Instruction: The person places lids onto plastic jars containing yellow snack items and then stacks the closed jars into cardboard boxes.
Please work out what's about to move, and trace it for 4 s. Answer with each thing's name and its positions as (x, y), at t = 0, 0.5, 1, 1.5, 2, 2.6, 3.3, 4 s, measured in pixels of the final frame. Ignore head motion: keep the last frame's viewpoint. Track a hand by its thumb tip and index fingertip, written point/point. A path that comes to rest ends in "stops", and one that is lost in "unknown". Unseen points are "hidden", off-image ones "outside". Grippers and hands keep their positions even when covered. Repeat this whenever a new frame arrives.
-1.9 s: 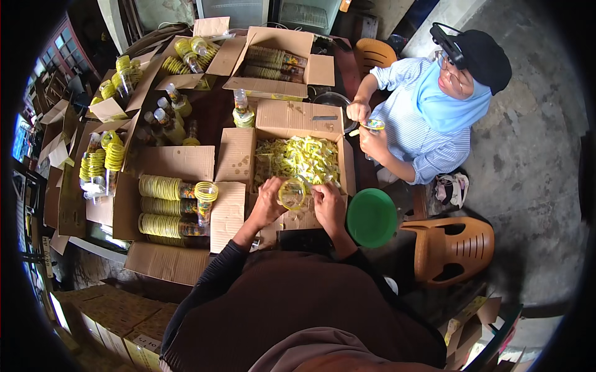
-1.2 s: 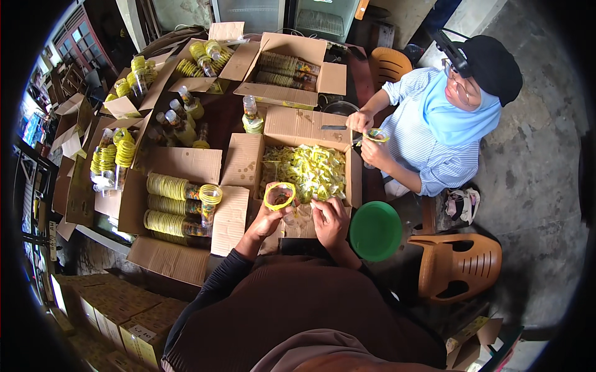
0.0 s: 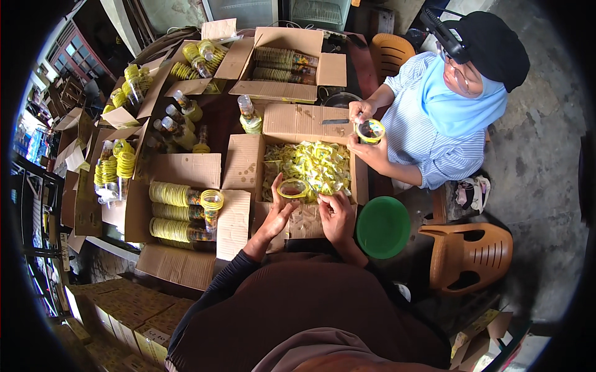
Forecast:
clear plastic cup with yellow rim: (292, 192) (298, 190) (299, 199) (303, 204) (291, 202) (286, 208) (297, 199) (298, 196)
left hand: (297, 199)/(284, 176) (299, 203)/(296, 196) (297, 204)/(295, 199) (305, 213)/(303, 211) (292, 212)/(291, 208) (294, 214)/(289, 208) (296, 209)/(297, 205) (298, 207)/(301, 205)
right hand: (322, 201)/(322, 195) (328, 203)/(329, 198) (321, 207)/(321, 203) (318, 197)/(317, 191) (314, 208)/(313, 202) (307, 210)/(306, 207) (315, 198)/(317, 194) (314, 192)/(314, 188)

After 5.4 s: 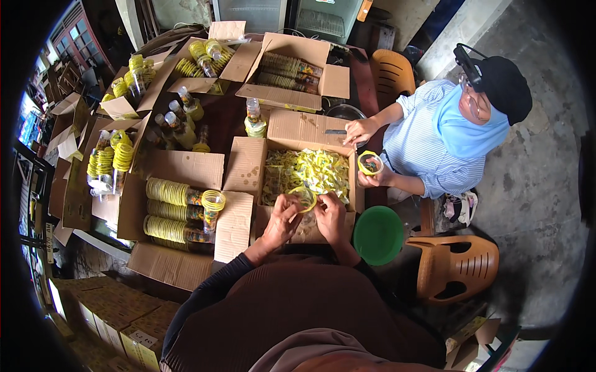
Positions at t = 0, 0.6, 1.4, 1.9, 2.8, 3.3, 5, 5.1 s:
small metal knife blade: hidden (321, 188) (309, 197) (310, 199) (311, 200) (314, 197) (324, 188) (311, 199)
left hand: (300, 213)/(304, 205) (299, 210)/(294, 188) (292, 217)/(295, 193) stops
right hand: (316, 200)/(318, 197) (335, 191)/(332, 188) (319, 194)/(317, 190) (319, 194)/(317, 191) (323, 195)/(320, 192) (323, 197)/(320, 193) (327, 195)/(329, 192) (320, 204)/(320, 200)

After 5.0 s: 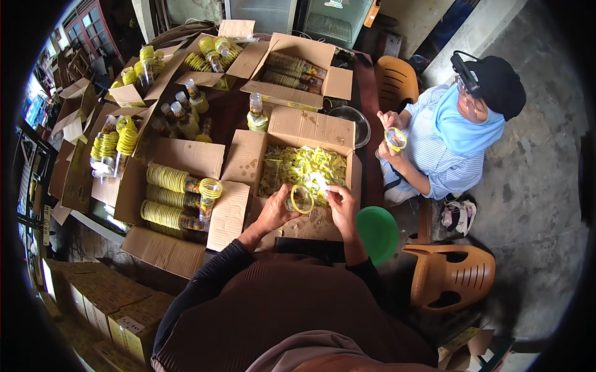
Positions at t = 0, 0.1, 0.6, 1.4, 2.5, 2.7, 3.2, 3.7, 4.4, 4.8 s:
clear plastic cup with yellow rim: (299, 200) (298, 200) (292, 199) (290, 204) (290, 212) (294, 222) (288, 225) (270, 203) (277, 205) (287, 203)
small metal knife blade: (319, 183) (306, 193) (319, 190) (308, 199) (301, 219) stops
left hand: (301, 212)/(294, 187) (301, 212)/(293, 186) (294, 211)/(285, 184) (290, 211)/(288, 191) (290, 226)/(289, 202) (294, 235)/(297, 214) (284, 236)/(293, 222) (272, 220)/(273, 192) (280, 218)/(272, 191) (222, 194)/(192, 174)
right hand: (323, 191)/(324, 187) (315, 199)/(315, 195) (323, 196)/(326, 185) (317, 198)/(313, 196) (303, 202)/(304, 193) (294, 215)/(295, 205) (290, 209)/(291, 206) (319, 187)/(320, 185) (277, 219)/(280, 184) (290, 210)/(297, 180)

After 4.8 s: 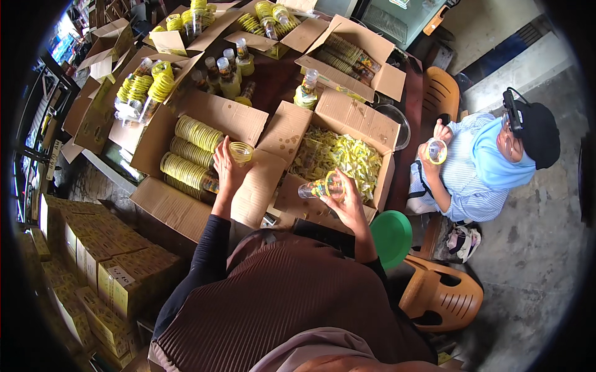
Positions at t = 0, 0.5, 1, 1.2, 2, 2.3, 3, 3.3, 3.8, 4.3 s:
short stack of yellow-rimmed cups: (239, 155) (280, 178) (302, 209) (308, 220) (321, 272) (314, 268) (278, 227) (282, 222) (294, 225) (292, 213)
cardboard box of nested cups: (202, 160) (202, 160) (202, 160) (202, 160) (202, 160) (205, 163) (204, 156) (200, 157) (196, 155) (175, 162)
left hand: (252, 161)/(227, 135) (282, 188)/(273, 161) (311, 218)/(308, 186) (312, 227)/(314, 198) (165, 220)/(158, 213) (191, 192)/(186, 176) (207, 175)/(202, 164) (205, 168)/(205, 143) (204, 171)/(231, 128) (207, 159)/(222, 127)
right hand: (323, 196)/(338, 167) (312, 192)/(335, 159) (303, 217)/(322, 178) (305, 229)/(322, 191) (322, 269)/(341, 247) (313, 265)/(332, 243) (277, 229)/(296, 202) (282, 224)/(303, 198) (294, 226)/(321, 207) (291, 216)/(317, 195)

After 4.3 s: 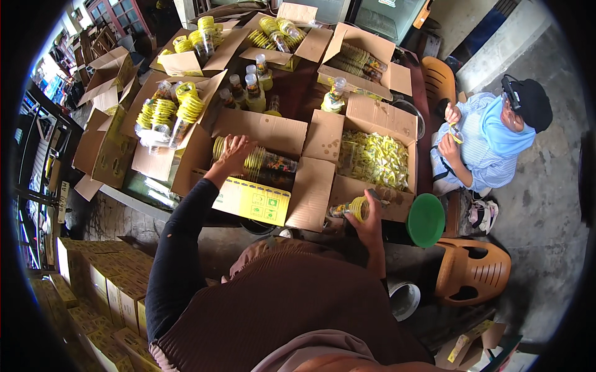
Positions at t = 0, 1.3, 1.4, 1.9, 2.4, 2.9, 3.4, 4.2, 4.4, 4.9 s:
short stack of yellow-rimmed cups: (350, 209) (275, 201) (275, 200) (274, 194) (274, 199) (305, 194) (329, 211) (295, 201) (285, 189) (275, 197)
cardboard box of nested cups: (251, 170) (251, 170) (251, 170) (251, 170) (251, 170) (251, 170) (251, 170) (235, 179) stops
left hand: (245, 175)/(257, 141) (226, 200)/(234, 185) (226, 199)/(233, 188) (221, 164)/(215, 156) (221, 168)/(211, 158) (230, 160)/(225, 142) (233, 162)/(234, 143) (202, 201)/(181, 186) (210, 186)/(193, 170) (184, 204)/(163, 194)
right hand: (347, 212)/(367, 189) (272, 185)/(268, 185) (272, 184)/(266, 181) (271, 182)/(274, 168) (270, 185)/(268, 184) (316, 178)/(310, 168) (343, 198)/(336, 189) (314, 181)/(295, 174) (302, 172)/(287, 169) (290, 177)/(277, 178)

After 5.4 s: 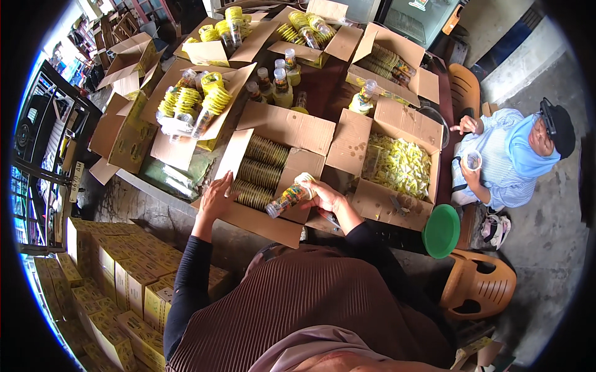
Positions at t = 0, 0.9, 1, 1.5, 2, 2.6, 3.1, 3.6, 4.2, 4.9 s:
short stack of yellow-rimmed cups: (292, 195) (301, 131) (307, 131) (304, 168) (299, 177) (298, 174) (289, 200) (333, 223) (376, 221) (381, 218)
left hand: (239, 191)/(230, 170) (252, 187)/(237, 163) (257, 189)/(235, 162) (261, 193)/(233, 161) (250, 190)/(232, 164) (198, 174)/(199, 161) (196, 178)/(196, 172) (209, 182)/(202, 172) (371, 233)/(375, 200) (381, 231)/(376, 204)
right hand: (304, 180)/(296, 179) (315, 114)/(309, 113) (317, 114)/(313, 114) (320, 149)/(310, 138) (306, 165)/(305, 139) (313, 162)/(308, 139) (298, 189)/(296, 162) (350, 211)/(350, 195) (381, 222)/(386, 198) (386, 227)/(386, 193)

